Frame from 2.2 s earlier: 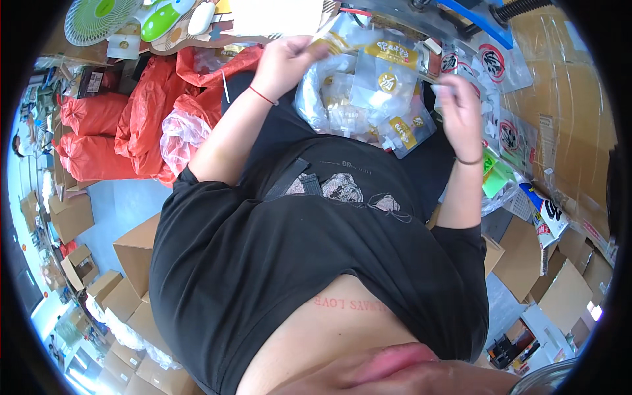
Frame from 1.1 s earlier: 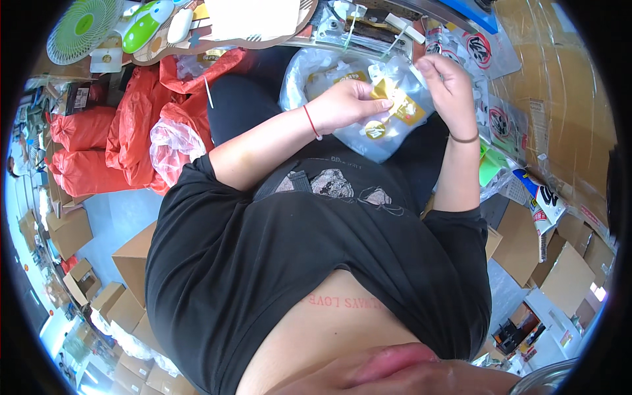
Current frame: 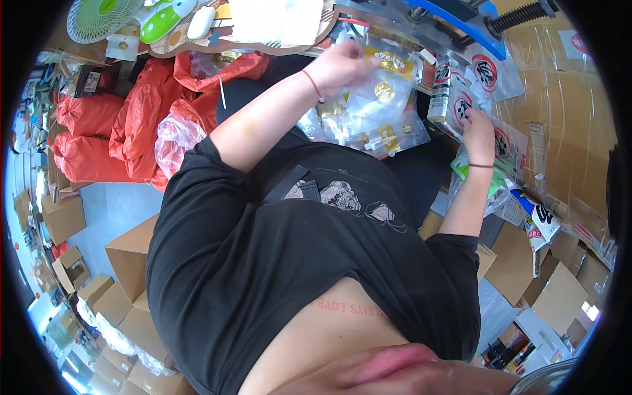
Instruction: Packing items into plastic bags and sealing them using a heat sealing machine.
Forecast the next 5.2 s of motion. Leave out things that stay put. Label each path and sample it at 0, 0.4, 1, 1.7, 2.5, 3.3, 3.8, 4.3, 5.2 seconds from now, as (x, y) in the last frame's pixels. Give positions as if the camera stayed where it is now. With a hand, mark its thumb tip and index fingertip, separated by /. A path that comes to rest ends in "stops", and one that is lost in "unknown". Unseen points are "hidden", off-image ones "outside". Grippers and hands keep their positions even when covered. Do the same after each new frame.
clear pouch with gold label: hidden (322, 42) (393, 129) (383, 84) hidden hidden hidden hidden hidden
clear pouch with gold label: hidden hidden hidden (278, 10) (375, 75) (381, 78) (380, 82) hidden hidden
clear pouch with gold label: hidden hidden hidden hidden hidden hidden (295, 49) (378, 99) (379, 82)
white plastic spout: hidden (460, 101) (418, 92) hidden hidden hidden hidden hidden hidden
white plastic spout: hidden hidden hidden hidden (439, 90) (391, 37) hidden hidden hidden
white plastic spout: hidden hidden hidden hidden hidden hidden (466, 92) (409, 58) hidden
left hand: (374, 57)/(367, 53) (309, 55)/(306, 44) (391, 127)/(396, 124) (295, 32)/(286, 9) (350, 80)/(343, 78) (381, 71)/(384, 68) (285, 56)/(281, 32) (373, 105)/(369, 106) (303, 38)/(285, 9)
right hand: (467, 119)/(470, 109) (460, 104)/(461, 95) (425, 85)/(418, 75) (454, 91)/(464, 75) (448, 92)/(448, 88) (450, 100)/(451, 86) (467, 99)/(467, 96) (425, 56)/(415, 58) (462, 98)/(465, 93)

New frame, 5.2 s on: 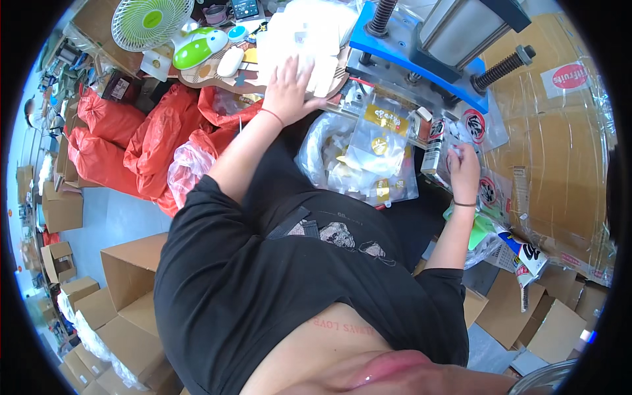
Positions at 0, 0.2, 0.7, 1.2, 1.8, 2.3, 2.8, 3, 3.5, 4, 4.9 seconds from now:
clear pouch with gold label: (299, 57) (304, 85) (381, 163) (381, 135) (380, 139) hidden hidden hidden hidden hidden hidden
clear pouch with gold label: hidden hidden hidden hidden (345, 102) (391, 172) (381, 138) (381, 138) hidden hidden hidden
clear pouch with gold label: hidden hidden hidden hidden hidden hidden hidden (304, 70) (378, 137) (388, 151) (380, 140)
white plastic spout: hidden (445, 138) (409, 131) hidden hidden hidden hidden hidden hidden hidden hidden
white plastic spout: hidden hidden hidden hidden hidden hidden hidden (462, 150) (407, 113) (403, 113) hidden
left hand: (319, 91)/(306, 63) (315, 113)/(315, 93) (380, 153)/(381, 156) (382, 127)/(384, 126) (330, 111)/(327, 107) (388, 174)/(391, 176) (355, 97)/(342, 84) (312, 100)/(311, 72) (368, 142)/(362, 144) (389, 152)/(392, 151) (339, 113)/(338, 114)
right hand: (455, 151)/(458, 146) (445, 143)/(447, 138) (410, 124)/(406, 121) (448, 161)/(451, 152) (425, 142)/(425, 137) (424, 138)/(421, 129) (446, 150)/(451, 146) (461, 150)/(464, 149) (418, 127)/(417, 117) (456, 137)/(457, 122) (412, 137)/(412, 131)

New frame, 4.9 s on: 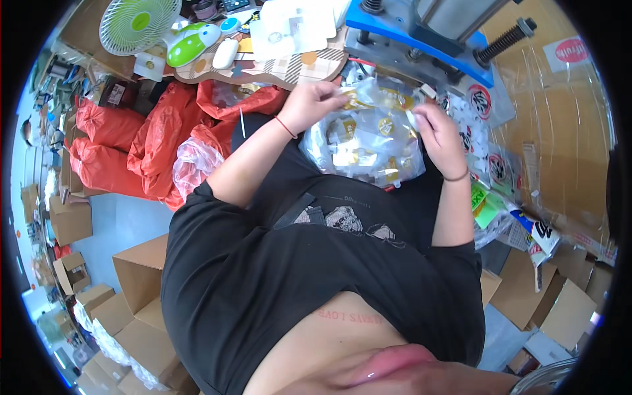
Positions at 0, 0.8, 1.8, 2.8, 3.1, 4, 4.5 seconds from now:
clear pouch with gold label: (363, 96) (390, 115) hidden hidden hidden hidden hidden
clear pouch with gold label: hidden hidden hidden (291, 45) (356, 87) (388, 120) (386, 121)
white plastic spout: hidden hidden hidden (465, 128) (416, 122) hidden hidden
left hand: (341, 98)/(341, 99) (390, 112)/(393, 107) (374, 123)/(371, 126) (308, 63)/(302, 44) (326, 88)/(326, 87) (388, 106)/(389, 104) (320, 88)/(316, 71)
right hand: (418, 118)/(417, 112) (458, 135)/(460, 125) (416, 90)/(411, 92) (466, 129)/(468, 121) (421, 120)/(419, 114) (444, 123)/(443, 120) (435, 122)/(437, 120)

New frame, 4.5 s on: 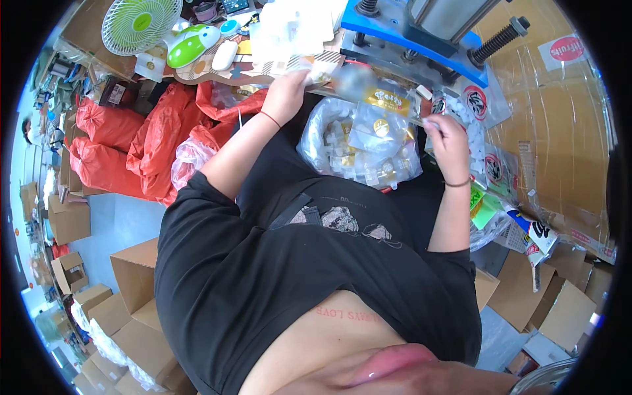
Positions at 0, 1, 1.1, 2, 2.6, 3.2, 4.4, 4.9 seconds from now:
clear pouch with gold label: (322, 72) (387, 118) (387, 119) hidden hidden hidden hidden hidden
clear pouch with gold label: hidden hidden hidden (380, 129) (383, 116) (382, 119) hidden hidden
clear pouch with gold label: hidden hidden hidden hidden hidden (300, 70) (395, 161) (387, 118)
white plastic spout: hidden hidden hidden hidden hidden hidden (423, 126) (394, 76)
left hand: (317, 89)/(313, 72) (386, 113)/(389, 110) (379, 99)/(376, 94) (376, 130)/(372, 134) (384, 100)/(386, 102) (305, 87)/(306, 76) (397, 151)/(401, 157) (387, 116)/(390, 114)
right hand: (431, 122)/(433, 119) (442, 135)/(443, 129) (442, 144)/(442, 138) (408, 99)/(405, 94) (444, 123)/(445, 110) (452, 124)/(458, 118) (424, 115)/(425, 117) (440, 140)/(442, 138)

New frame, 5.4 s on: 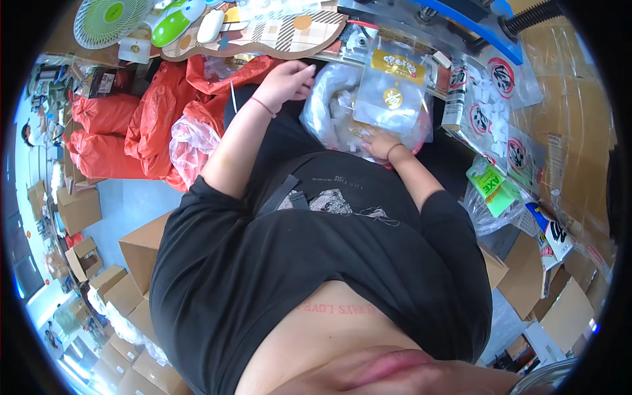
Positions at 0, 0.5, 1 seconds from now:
large clear plastic bag of pouches: (357, 117) (360, 116) (375, 115)
left hand: (313, 68)/(314, 74) (302, 101)/(298, 101) (367, 133)/(361, 131)
right hand: (364, 143)/(363, 132) (402, 140)/(400, 140) (435, 122)/(422, 120)

